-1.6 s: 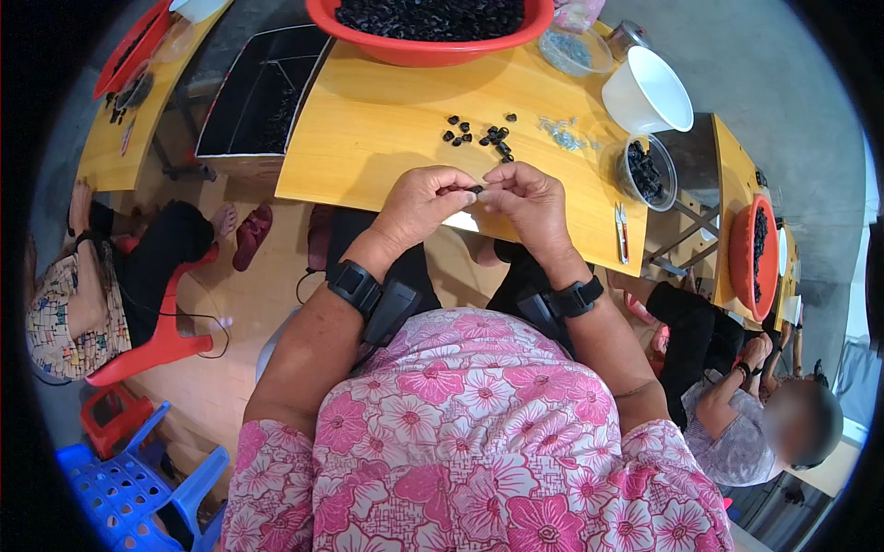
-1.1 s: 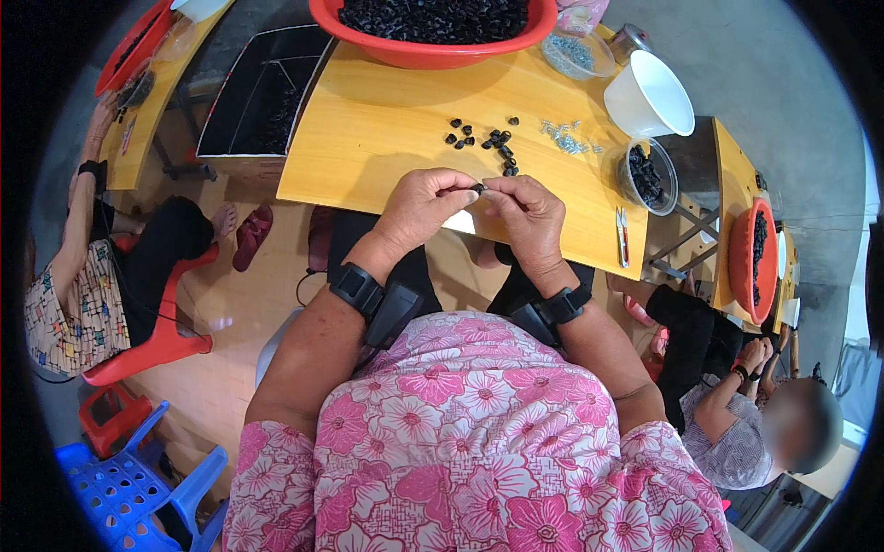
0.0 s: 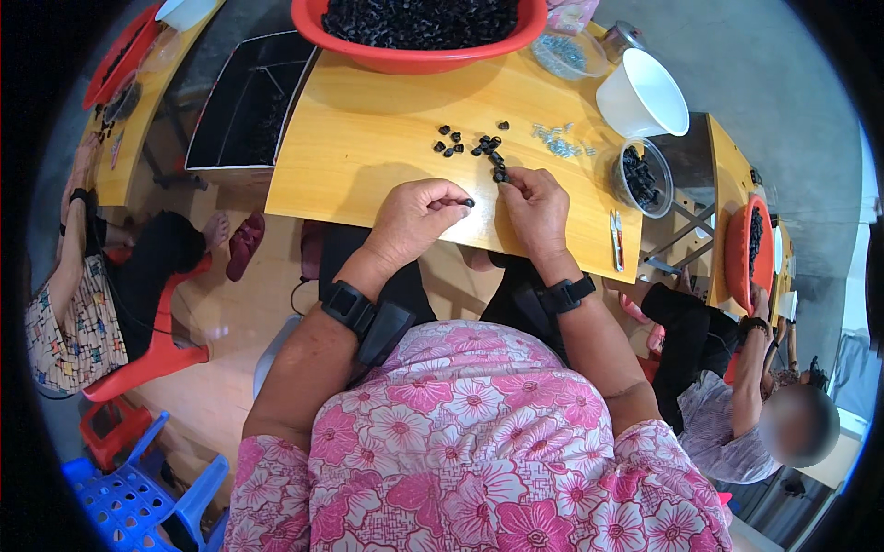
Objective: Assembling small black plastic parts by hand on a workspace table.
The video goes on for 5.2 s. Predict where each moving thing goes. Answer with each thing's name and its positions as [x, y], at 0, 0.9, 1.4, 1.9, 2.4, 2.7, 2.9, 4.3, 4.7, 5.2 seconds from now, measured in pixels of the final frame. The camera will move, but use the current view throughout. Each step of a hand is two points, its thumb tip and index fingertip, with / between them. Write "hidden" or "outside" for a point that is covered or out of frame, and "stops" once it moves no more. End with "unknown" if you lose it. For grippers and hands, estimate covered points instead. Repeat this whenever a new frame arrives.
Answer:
small black plastic part: [468, 203] [460, 272] [514, 319] [521, 336] [517, 332] [519, 328] [515, 325] [513, 329] [510, 325] [507, 315]
small black plastic part: [501, 177] [525, 249] [579, 315] [556, 313] [523, 322] [523, 319] [518, 319] [518, 327] [515, 321] [511, 312]
left hand: [463, 211]/[464, 204] [451, 283]/[457, 276] [503, 331]/[514, 318] [513, 348]/[521, 333] [507, 339]/[521, 322] [511, 337]/[521, 318] [508, 335]/[518, 316] [501, 341]/[510, 325] [501, 338]/[507, 322] [501, 333]/[506, 318]
right hand: [505, 186]/[507, 175] [525, 258]/[522, 248] [581, 330]/[576, 319] [560, 324]/[551, 309] [524, 330]/[517, 319] stops

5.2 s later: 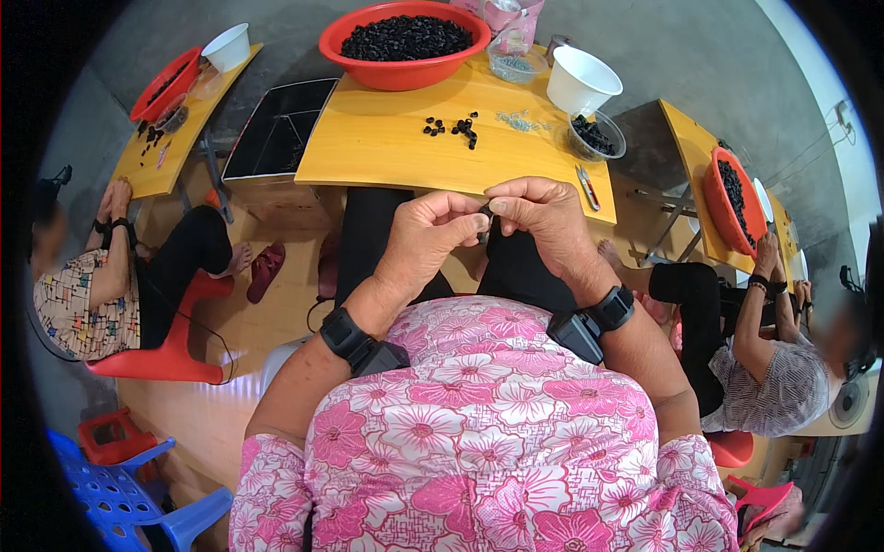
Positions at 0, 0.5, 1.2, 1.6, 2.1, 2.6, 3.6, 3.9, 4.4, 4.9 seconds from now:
small black plastic part: [485, 210] [488, 204] [495, 194] [497, 196] [499, 199] [499, 199] hidden hidden hidden hidden
left hand: [481, 220]/[484, 213] [478, 209]/[483, 208] [485, 201]/[491, 199] [489, 207]/[495, 200] [508, 232]/[504, 175] [509, 229]/[503, 174] [465, 217]/[477, 194] [463, 201]/[475, 186] [454, 196]/[463, 185] [457, 191]/[463, 184]
right hand: [496, 202]/[487, 198] [489, 220]/[490, 190] [494, 215]/[495, 182] [496, 216]/[499, 182] [500, 219]/[498, 183] [502, 215]/[497, 183] [578, 148]/[582, 128] [603, 144]/[607, 127] [493, 142]/[488, 130] [475, 135]/[467, 128]

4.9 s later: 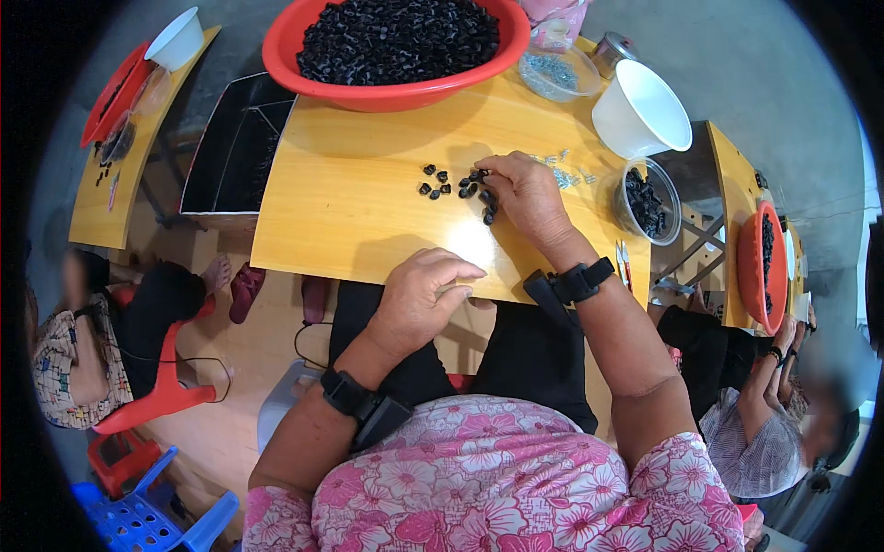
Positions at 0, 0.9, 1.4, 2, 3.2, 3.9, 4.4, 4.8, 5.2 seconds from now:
small black plastic part: [482, 174] [494, 288] [484, 305] [484, 307] [475, 307] [475, 310] [476, 310] [469, 309] [466, 306]
tiny metal spring: hidden hidden hidden [576, 178] [511, 259] [480, 300] hidden hidden hidden
left hand: [465, 284]/[473, 274] [486, 294]/[487, 286] [475, 315]/[477, 306] [474, 317]/[477, 307] [468, 307]/[474, 295] [471, 312]/[471, 303] [471, 310]/[477, 302] [466, 308]/[473, 301] [465, 306]/[472, 299]
right hand: [492, 181]/[482, 169] [493, 298]/[487, 279] [583, 212]/[582, 184] [584, 202]/[580, 181] [522, 264]/[522, 260] [486, 300]/[484, 296] [485, 307]/[482, 296] [476, 308]/[475, 293] [479, 307]/[481, 296]

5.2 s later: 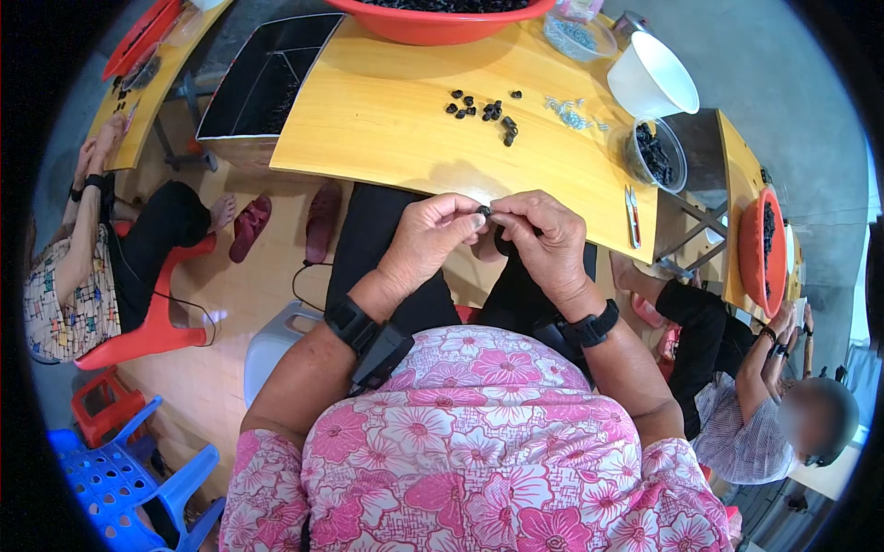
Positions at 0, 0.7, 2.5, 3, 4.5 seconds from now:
small black plastic part: hidden hidden [501, 207] [494, 221] [486, 225]
right hand: [494, 222]/[497, 209] [491, 225]/[487, 212] [510, 212]/[498, 202] [501, 226]/[494, 217] [487, 236]/[484, 210]

